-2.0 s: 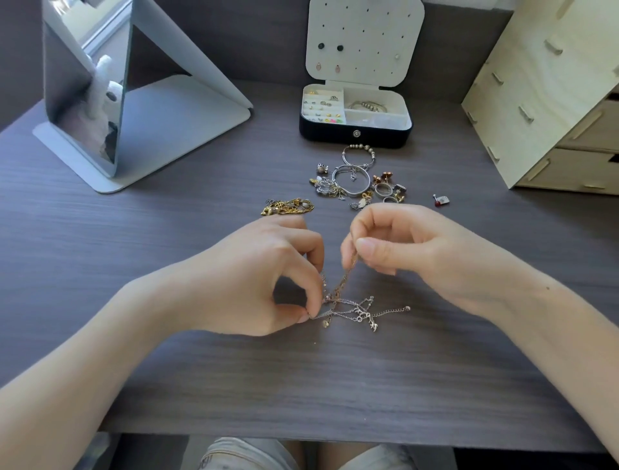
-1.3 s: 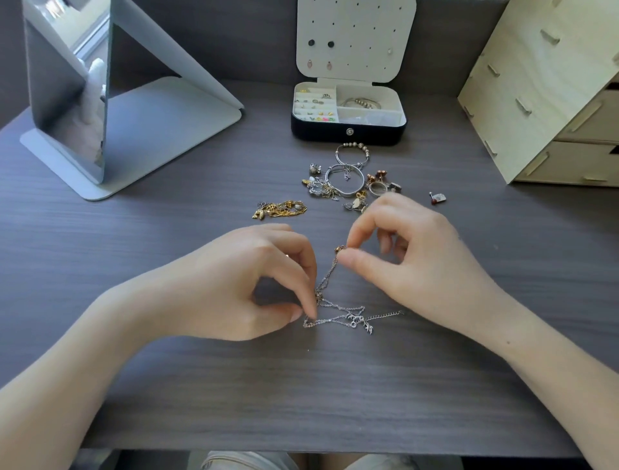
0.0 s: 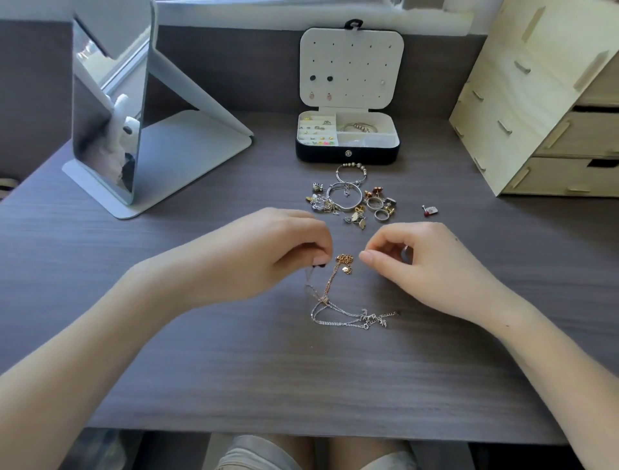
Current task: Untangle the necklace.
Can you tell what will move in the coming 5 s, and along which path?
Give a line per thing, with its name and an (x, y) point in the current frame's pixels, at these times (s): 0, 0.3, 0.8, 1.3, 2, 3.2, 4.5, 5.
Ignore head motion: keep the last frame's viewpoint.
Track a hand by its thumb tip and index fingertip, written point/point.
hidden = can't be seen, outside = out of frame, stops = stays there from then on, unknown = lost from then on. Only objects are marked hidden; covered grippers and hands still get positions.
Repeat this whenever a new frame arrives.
gold necklace with swan pendant: (322, 296) (344, 296) (371, 292) (349, 291) (347, 293) (340, 289) (346, 284) (352, 275)
left hand: (326, 251)/(323, 260) (408, 259)/(406, 266) (386, 260)/(397, 259) (351, 286)/(350, 286) (323, 271)/(353, 289) (319, 278)/(333, 290) (345, 282)/(351, 287) (357, 283)/(354, 286)
right hand: (358, 254)/(365, 264) (400, 217)/(392, 236) (401, 225)/(399, 235) (358, 302)/(369, 297) (361, 292)/(344, 297) (359, 285)/(353, 290) (353, 273)/(353, 278) (355, 267)/(355, 273)

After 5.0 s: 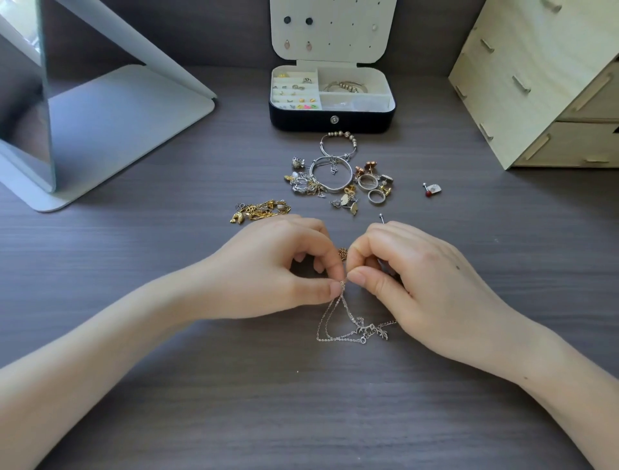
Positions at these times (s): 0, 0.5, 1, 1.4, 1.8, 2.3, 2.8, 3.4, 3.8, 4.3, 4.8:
gold necklace with swan pendant: (344, 276) (344, 278) (345, 280) (347, 278) (344, 277) (345, 278) (349, 278) (351, 268) (346, 261) (347, 263) (358, 257)
silver necklace with charm: (351, 319) (351, 320) (353, 319) (354, 318) (354, 316) (356, 320) (355, 318) (356, 311) (356, 310) (356, 308) (355, 304)
left hand: (353, 292)/(349, 294) (353, 287)/(348, 292) (353, 292)/(343, 295) (350, 288)/(347, 292) (349, 285)/(358, 275) (357, 295)/(355, 283) (353, 281)/(345, 283) (351, 260)/(351, 263) (342, 251)/(350, 230) (336, 246)/(355, 247) (357, 234)/(348, 256)
right hand: (349, 269)/(349, 275) (351, 277)/(355, 287) (352, 278)/(354, 291) (353, 279)/(357, 293) (350, 274)/(346, 282) (347, 282)/(347, 284) (356, 279)/(357, 290) (355, 275)/(360, 284) (360, 272)/(366, 284) (358, 266)/(372, 281) (361, 267)/(365, 272)

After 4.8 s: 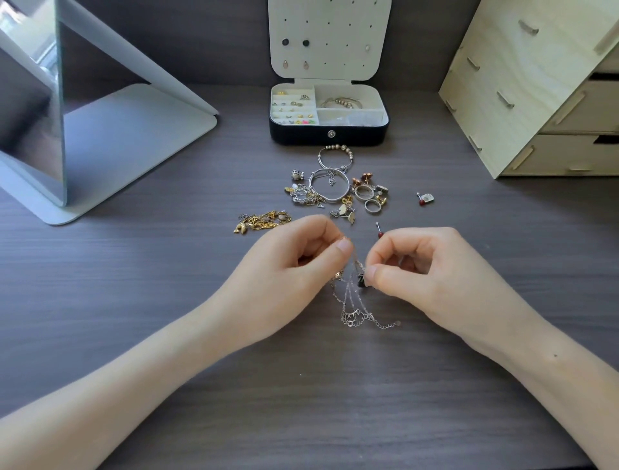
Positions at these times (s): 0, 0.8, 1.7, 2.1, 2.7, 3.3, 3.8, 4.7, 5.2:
gold necklace with swan pendant: (356, 264) (342, 264) (344, 260) (343, 256) (338, 269) (290, 334) (246, 351) (267, 340) (279, 323)
silver necklace with charm: (354, 308) (356, 305) (351, 292) (350, 293) (352, 292) (351, 306) (335, 321) (368, 310) (369, 313)
left hand: (354, 241)/(347, 263) (323, 250)/(331, 251) (348, 224)/(357, 267) (349, 226)/(361, 271) (354, 239)/(340, 269) (307, 347)/(301, 334) (259, 352)/(255, 350) (247, 371)/(255, 365) (334, 269)/(329, 265)
right hand: (359, 273)/(363, 278) (373, 273)/(375, 280) (381, 256)/(389, 258) (360, 258)/(348, 250) (361, 265)/(352, 284) (362, 309)/(359, 313) (362, 333)/(373, 333) (440, 309)/(457, 319) (346, 300)/(356, 294)

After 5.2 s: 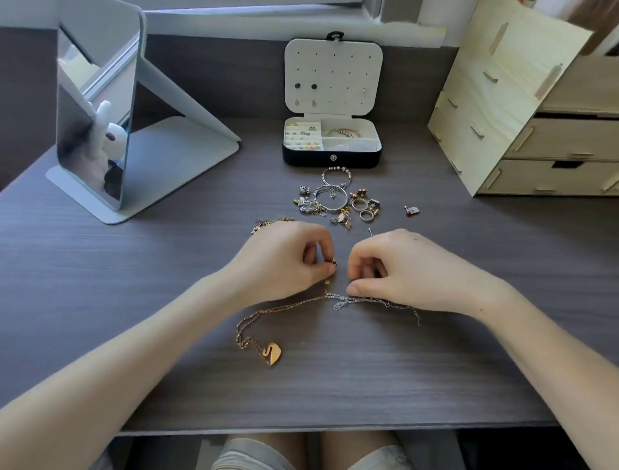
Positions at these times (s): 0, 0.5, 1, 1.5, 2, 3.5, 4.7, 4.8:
gold necklace with swan pendant: (285, 307) (296, 297) (267, 346) (277, 307) (279, 300) (279, 299) (304, 262) (305, 260)
silver necklace with charm: (360, 299) (357, 278) (367, 274) (337, 296) (345, 303) (339, 300) (335, 289) (335, 289)
left hand: (332, 264)/(328, 260) (302, 242)/(314, 232) (331, 267)/(337, 267) (308, 271)/(314, 256) (261, 267)/(310, 273) (262, 272)/(313, 276) (304, 266)/(304, 269) (301, 275)/(300, 274)
right hand: (341, 286)/(349, 282) (363, 254)/(373, 258) (366, 250)/(364, 249) (348, 310)/(354, 297) (305, 255)/(316, 258) (314, 278)/(326, 266) (311, 259)/(315, 262) (309, 258)/(315, 261)

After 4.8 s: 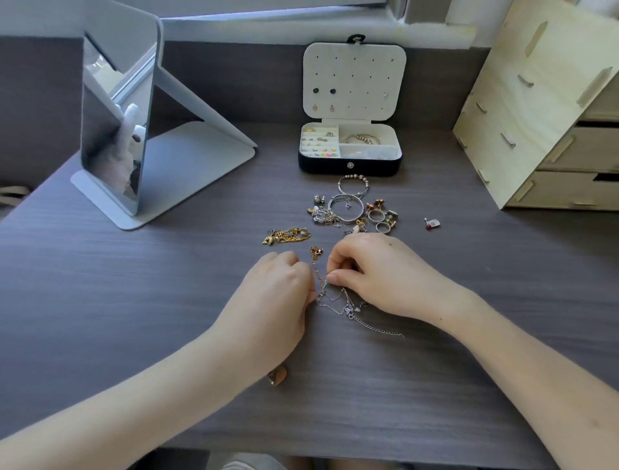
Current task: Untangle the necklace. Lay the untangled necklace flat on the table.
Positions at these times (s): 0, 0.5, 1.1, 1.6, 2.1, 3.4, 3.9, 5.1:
gold necklace with swan pendant: (316, 276) (295, 286) (261, 216) (205, 271) (206, 253) (56, 258) stops
silver necklace with charm: (347, 307) (351, 306) (334, 295) (333, 286) (292, 306) (292, 306) (312, 298) (350, 237)
left hand: (312, 289)/(311, 288) (292, 240)/(295, 258) (257, 215)/(243, 218) (219, 235)/(216, 201) (227, 235)/(221, 233) (157, 251)/(163, 247) (314, 260)/(317, 260) (359, 227)/(354, 223)
right hand: (321, 272)/(327, 276) (322, 269)/(327, 273) (323, 268)/(330, 271) (341, 252)/(344, 259) (247, 267)/(224, 233) (294, 226)/(289, 229) (334, 289)/(340, 288) (360, 185)/(363, 198)

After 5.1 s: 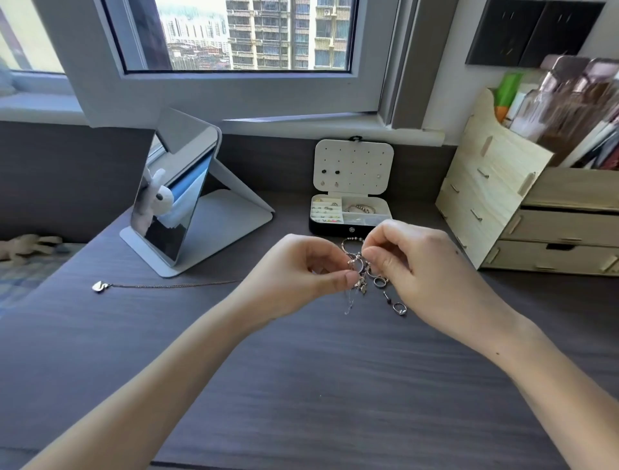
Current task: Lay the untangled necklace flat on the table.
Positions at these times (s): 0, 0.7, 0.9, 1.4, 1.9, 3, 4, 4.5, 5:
silver necklace with charm: (358, 281) (355, 285) (353, 285) (350, 297) (349, 298) (359, 223) (185, 302) (176, 301) (207, 302)
left hand: (361, 278)/(357, 275) (352, 292)/(352, 295) (344, 294)/(354, 293) (361, 294)/(350, 293) (339, 295)/(338, 306) (359, 295)/(373, 291) (101, 302)/(99, 314) (97, 300)/(90, 308) (211, 269)/(206, 275)
right hand: (361, 249)/(363, 258) (369, 256)/(368, 266) (364, 259)/(364, 273) (357, 273)/(360, 283) (362, 272)/(365, 282) (379, 128)/(375, 144) (251, 290)/(248, 292) (246, 285)/(251, 298) (324, 275)/(320, 274)

